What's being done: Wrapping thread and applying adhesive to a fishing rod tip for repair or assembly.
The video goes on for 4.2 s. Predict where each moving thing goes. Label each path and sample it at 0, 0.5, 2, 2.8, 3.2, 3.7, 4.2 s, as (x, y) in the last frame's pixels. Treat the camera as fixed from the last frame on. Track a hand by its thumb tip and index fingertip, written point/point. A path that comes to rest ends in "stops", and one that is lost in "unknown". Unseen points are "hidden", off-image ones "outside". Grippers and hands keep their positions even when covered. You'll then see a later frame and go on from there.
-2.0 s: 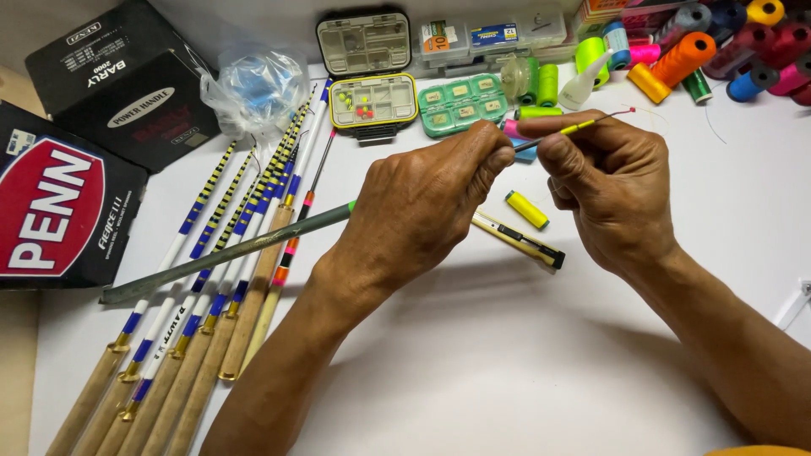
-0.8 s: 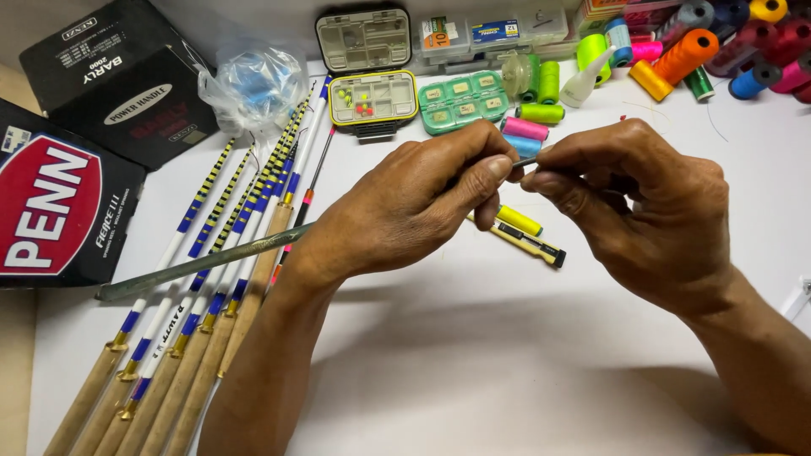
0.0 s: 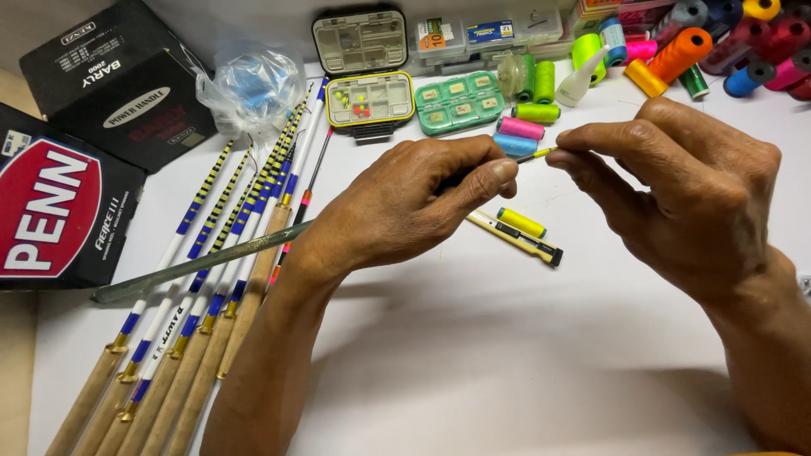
dark green fishing rod with yellow-wrapped tip: (304, 228) (310, 226) (306, 229) (337, 240) (338, 237) (314, 235) (317, 248)
left hand: (512, 170)/(509, 201) (510, 166)/(498, 202) (496, 155)/(437, 202) (507, 193)/(456, 225) (497, 177)/(458, 215) (490, 157)/(434, 198) (503, 184)/(458, 226)
right hand: (551, 146)/(569, 139) (551, 145)/(567, 141) (511, 209)/(508, 195) (529, 169)/(518, 159) (514, 184)/(522, 176) (521, 203)/(513, 190) (514, 177)/(502, 162)

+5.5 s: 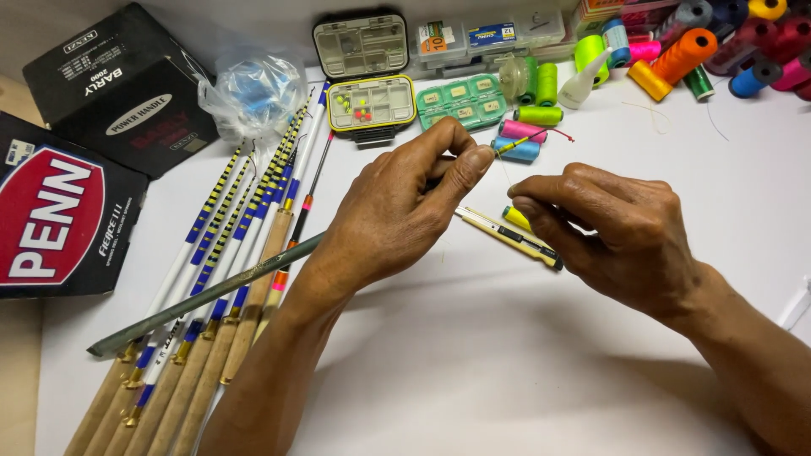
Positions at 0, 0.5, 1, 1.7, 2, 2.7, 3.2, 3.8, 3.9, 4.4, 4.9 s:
dark green fishing rod with yellow-wrapped tip: (314, 242) (312, 243) (312, 243) (330, 238) (331, 239) (326, 238) (329, 236) stops
left hand: (487, 155)/(459, 180) (486, 149)/(464, 181) (499, 165)/(474, 189) (503, 151)/(469, 185) (508, 153)/(477, 187) (502, 164)/(494, 193) (508, 168)/(487, 173) (512, 160)/(490, 181) (510, 161)/(498, 181) (514, 166)/(492, 171) (510, 157)/(485, 182)
right hand: (521, 203)/(519, 197) (527, 195)/(525, 189) (522, 192)/(521, 193) (522, 198)/(520, 191) (521, 200)/(521, 192) (538, 192)/(532, 186) (539, 186)/(534, 180) (545, 181)/(536, 170) stops

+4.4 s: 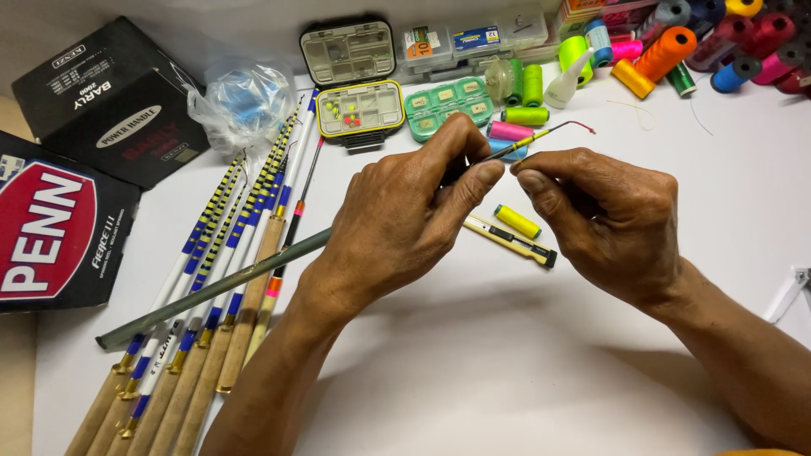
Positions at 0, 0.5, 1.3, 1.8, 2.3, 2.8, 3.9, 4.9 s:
left hand: (495, 166)/(475, 171) (491, 156)/(468, 182) (493, 165)/(477, 165) (488, 161)/(469, 155) (490, 165)/(453, 158) (496, 157)/(457, 161) (500, 165)/(470, 166) (505, 168)/(485, 171)
right hand: (526, 180)/(522, 170) (530, 177)/(524, 166) (528, 179)/(521, 172) (531, 191)/(525, 182) (531, 199)/(525, 195) (541, 185)/(531, 178) (540, 178)/(532, 169) (542, 176)/(531, 170)

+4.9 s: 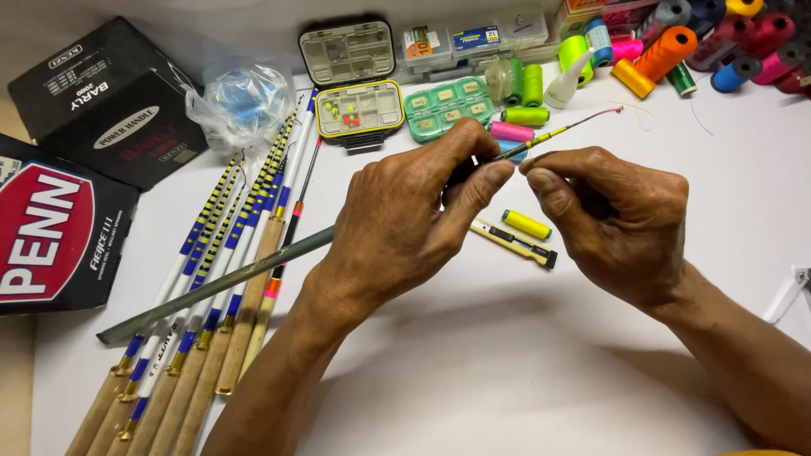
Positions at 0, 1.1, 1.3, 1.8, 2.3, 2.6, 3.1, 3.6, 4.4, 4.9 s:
left hand: (505, 170)/(485, 172) (505, 167)/(509, 146) (507, 171)/(519, 149) (506, 168)/(521, 141) (508, 164)/(521, 138) (507, 165)/(522, 142) (509, 164)/(523, 138) (511, 164)/(521, 139) (510, 164)/(519, 140) (500, 160)/(479, 151)
right hand: (542, 177)/(531, 171) (536, 178)/(529, 172) (535, 175)/(526, 170) (553, 177)/(537, 162) (552, 177)/(536, 158) (552, 175)/(535, 161) (551, 174)/(538, 160) (554, 173)/(538, 158) (522, 191)/(532, 145) (539, 187)/(520, 178)

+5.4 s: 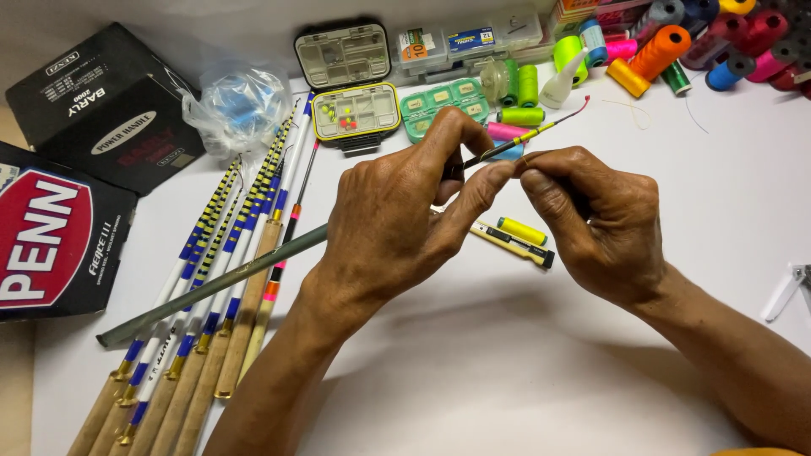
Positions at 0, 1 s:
left hand: (506, 171)/(475, 158) (494, 162)/(469, 175)

